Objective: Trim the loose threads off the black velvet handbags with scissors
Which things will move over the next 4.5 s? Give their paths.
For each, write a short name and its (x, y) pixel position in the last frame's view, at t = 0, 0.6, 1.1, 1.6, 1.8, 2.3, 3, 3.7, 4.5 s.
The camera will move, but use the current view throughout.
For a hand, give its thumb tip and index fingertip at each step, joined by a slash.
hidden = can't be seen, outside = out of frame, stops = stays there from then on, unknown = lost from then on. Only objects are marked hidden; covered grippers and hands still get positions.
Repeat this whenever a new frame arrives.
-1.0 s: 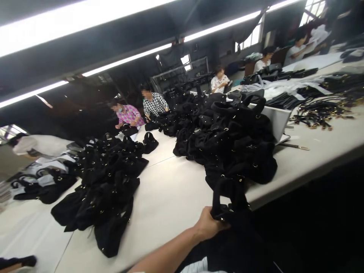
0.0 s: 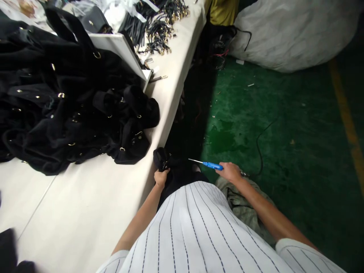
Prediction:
blue air blow gun: (212, 165) (210, 173) (211, 171) (228, 185) (230, 180) (227, 167) (204, 172) (220, 180) (218, 173)
black velvet handbag: (172, 171) (171, 170) (175, 169) (175, 158) (175, 156) (182, 164) (177, 173) (176, 175) (175, 176)
left hand: (169, 168)/(165, 169) (169, 170)/(166, 170) (173, 166)/(169, 165) (170, 153)/(172, 154) (169, 151)/(172, 152) (177, 165)/(178, 161) (187, 180)/(185, 181) (179, 179)/(181, 178) (178, 180)/(179, 179)
right hand: (217, 171)/(220, 172) (218, 174)/(220, 175) (218, 174)/(221, 175) (234, 186)/(238, 186) (233, 186)/(237, 187) (232, 171)/(235, 172) (212, 172)/(215, 172) (228, 182)/(231, 182) (226, 176)/(228, 176)

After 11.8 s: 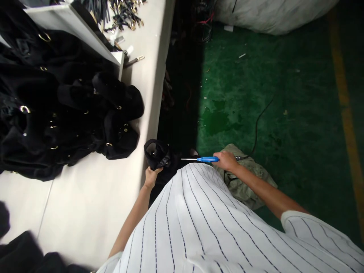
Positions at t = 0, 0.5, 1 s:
blue air blow gun: (208, 159) (193, 169) (200, 163)
left hand: (163, 168)/(159, 165) (162, 160)/(159, 159) unknown
right hand: (214, 160)/(217, 160) (199, 166)/(202, 166) (206, 163)/(210, 162)

